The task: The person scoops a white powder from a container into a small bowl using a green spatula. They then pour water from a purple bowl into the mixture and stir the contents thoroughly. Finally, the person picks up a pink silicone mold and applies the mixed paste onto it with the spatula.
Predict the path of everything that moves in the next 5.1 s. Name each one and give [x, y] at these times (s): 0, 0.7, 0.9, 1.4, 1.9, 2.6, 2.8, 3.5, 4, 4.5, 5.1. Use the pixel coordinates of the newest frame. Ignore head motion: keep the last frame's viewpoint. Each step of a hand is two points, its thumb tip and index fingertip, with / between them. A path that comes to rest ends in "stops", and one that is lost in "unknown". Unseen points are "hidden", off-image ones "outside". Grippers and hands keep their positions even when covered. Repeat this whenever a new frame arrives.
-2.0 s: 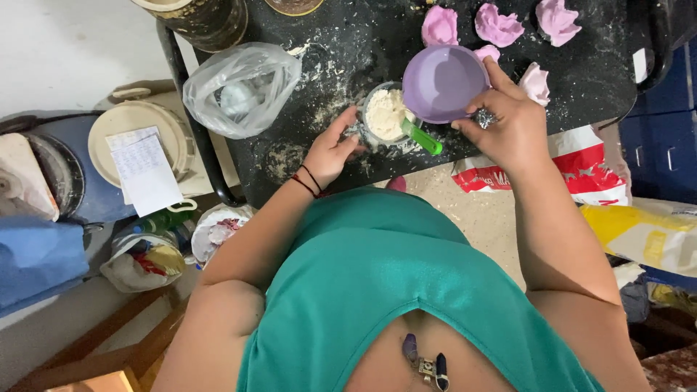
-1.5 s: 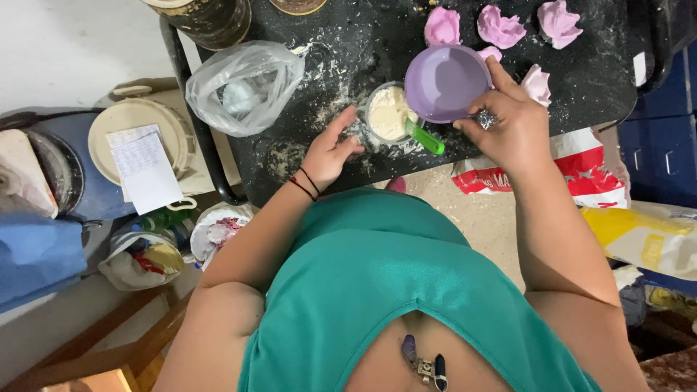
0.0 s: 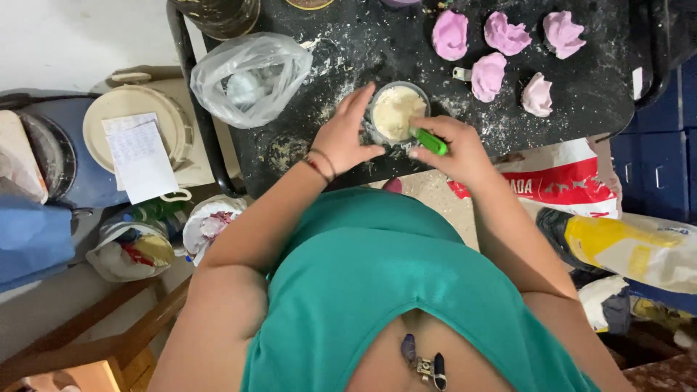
purple bowl: [401, 2] hidden hidden hidden hidden hidden hidden outside [436, 44] [448, 76] [439, 76]
green spatula: [428, 139] [427, 136] [419, 116] [419, 105] [417, 102] [430, 114] [432, 123] [416, 138] stops
left hand: [386, 149]/[374, 86] [397, 150]/[393, 78] [396, 150]/[392, 78] [398, 143]/[394, 89] [398, 142]/[395, 93] [400, 138]/[396, 77] [397, 135]/[400, 74] [364, 168]/[352, 111] [359, 172]/[351, 129] [373, 173]/[368, 133] [369, 175]/[367, 139]
right hand: [414, 148]/[413, 119] [411, 140]/[408, 132] [403, 121]/[399, 115] [405, 111]/[398, 105] [404, 112]/[398, 103] [415, 123]/[409, 109] [418, 133]/[411, 114] [399, 9]/outside [443, 86]/[455, 76] [455, 117]/[467, 109] [451, 114]/[462, 106]

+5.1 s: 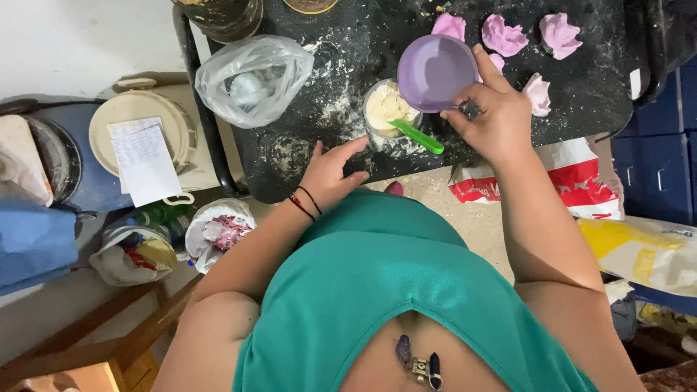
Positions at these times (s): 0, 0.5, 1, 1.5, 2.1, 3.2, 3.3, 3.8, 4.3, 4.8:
purple bowl: [437, 73] [438, 72] [414, 4] [395, 0] stops
green spatula: [416, 135] [416, 135] [416, 135] [416, 135] [424, 115] [427, 97] [431, 108] stops
left hand: [369, 171]/[368, 138] [366, 171]/[365, 138] [356, 171]/[353, 139] [361, 160]/[353, 119] [398, 147]/[393, 82] stops
right hand: [449, 111]/[460, 103] [451, 110]/[461, 100] [417, 32]/[429, 30] [441, 58]/[437, 16] [414, 118]/[410, 105] [412, 106]/[407, 102] [419, 116]/[414, 113] stops

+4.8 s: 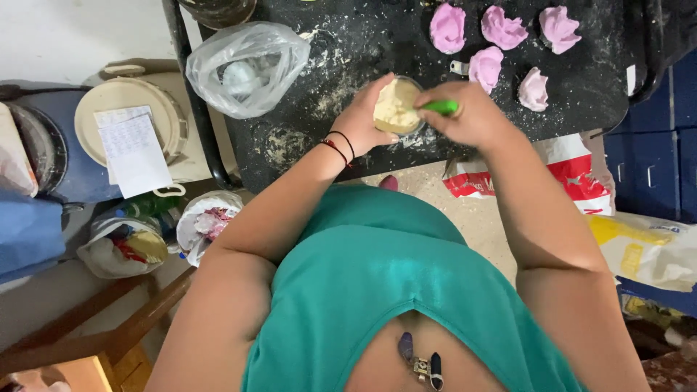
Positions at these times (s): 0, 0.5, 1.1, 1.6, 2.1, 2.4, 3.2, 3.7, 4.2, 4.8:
small clear mixing bowl: [400, 106] [399, 105] [401, 105] [399, 103] [419, 134] [423, 126] [418, 115] [428, 124] [471, 132] [487, 136]
green spatula: [435, 107] [437, 101] [420, 127] [438, 94] [426, 95] [417, 95] [420, 116] [436, 116] [499, 132] [505, 136]
left hand: [395, 141]/[391, 76] [398, 137]/[392, 74] [396, 141]/[393, 77] [392, 138]/[379, 71] [382, 88]/[432, 100] [404, 94]/[431, 97] [395, 93]/[414, 75] [402, 95]/[429, 91] [437, 113]/[465, 100] [453, 118]/[485, 109]
right hand: [418, 110]/[415, 111] [419, 110]/[413, 104] [406, 124]/[406, 130] [446, 79]/[438, 86] [414, 98]/[421, 98] [452, 65]/[458, 80] [435, 122]/[461, 135] [447, 130]/[472, 139] [525, 139]/[533, 147] [529, 136]/[543, 139]

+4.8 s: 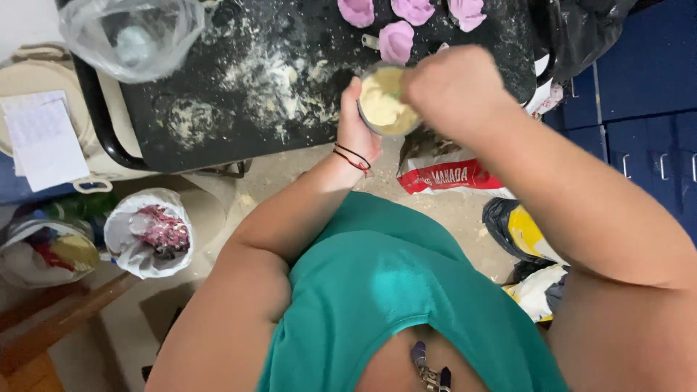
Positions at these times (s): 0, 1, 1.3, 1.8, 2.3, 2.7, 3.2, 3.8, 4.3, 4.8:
small clear mixing bowl: [388, 99] [352, 58] [347, 57] [356, 67] [392, 71] [403, 77] [402, 75] [407, 77] [423, 85] [416, 75]
green spatula: [401, 96] [365, 75] [359, 79] [386, 63] [404, 82] [412, 59] [418, 94] [423, 94] [433, 69] [424, 94]
left hand: [353, 81]/[387, 74] [332, 42]/[360, 44] [325, 42]/[357, 43] [330, 45]/[364, 46] [361, 53]/[390, 52] [368, 58]/[402, 56] [371, 57]/[400, 56] [374, 56]/[404, 54] [385, 60]/[416, 60] [386, 54]/[411, 54]
right hand: [421, 94]/[434, 96] [383, 70]/[402, 77] [394, 82]/[401, 88] [400, 74]/[421, 77] [425, 70]/[436, 82] [430, 69]/[452, 67] [456, 89]/[460, 95] [458, 90]/[464, 95] [446, 75]/[468, 76] [445, 85]/[464, 91]

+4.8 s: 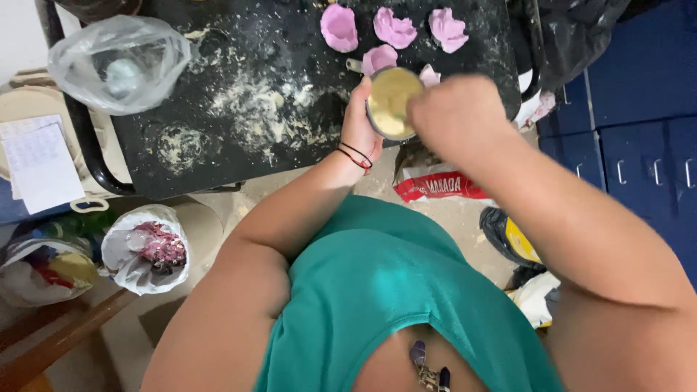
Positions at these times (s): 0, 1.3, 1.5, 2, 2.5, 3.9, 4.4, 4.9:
small clear mixing bowl: [395, 103] [393, 106] [403, 113] [374, 114] [381, 121] stops
green spatula: [405, 120] [463, 120] [417, 123] [430, 127] [439, 110] [558, 82] [515, 76] [420, 103]
pink silicone mold: [448, 29] [448, 29] [448, 29] [448, 29] [448, 29] [479, 91] [431, 102] [327, 76]
left hand: [368, 79]/[393, 78] [349, 81]/[389, 81] [359, 82]/[396, 83] [340, 88]/[358, 78] [357, 138]/[350, 102] [461, 118]/[498, 42] [428, 138]/[428, 65] [348, 108]/[312, 47]
right hand: [425, 112]/[443, 117] [483, 135]/[478, 121] [443, 130]/[444, 152] [451, 138]/[424, 148] [434, 129]/[419, 134] [495, 110]/[511, 105] [444, 124]/[470, 115] [439, 130]/[436, 119]

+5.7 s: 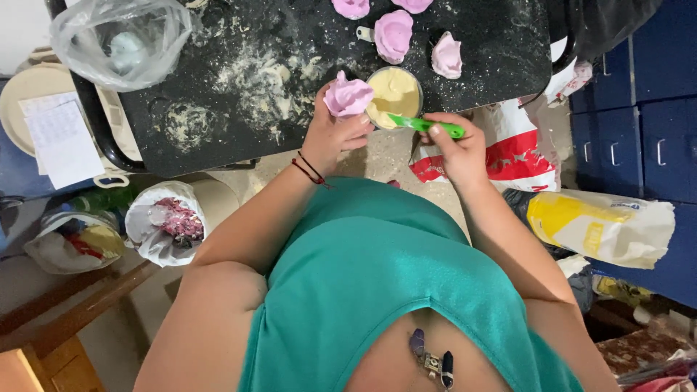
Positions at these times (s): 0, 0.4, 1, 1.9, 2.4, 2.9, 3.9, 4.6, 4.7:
green spatula: [423, 125] [441, 104] [443, 110] [466, 124] [429, 103] [428, 99] [430, 107] stops
pink silicone mold: [348, 96] [352, 87] [390, 77] [385, 87] [377, 115] [381, 112] [381, 118] stops
left hand: [369, 115]/[334, 83] [372, 115]/[329, 58] [409, 108]/[371, 47] [394, 117]/[363, 53] [382, 140]/[356, 86] [389, 140]/[364, 85] stops
right hand: [430, 127]/[426, 118] [473, 106]/[460, 106] [450, 121]/[454, 114] [468, 138]/[467, 126] [427, 102]/[429, 96] stops

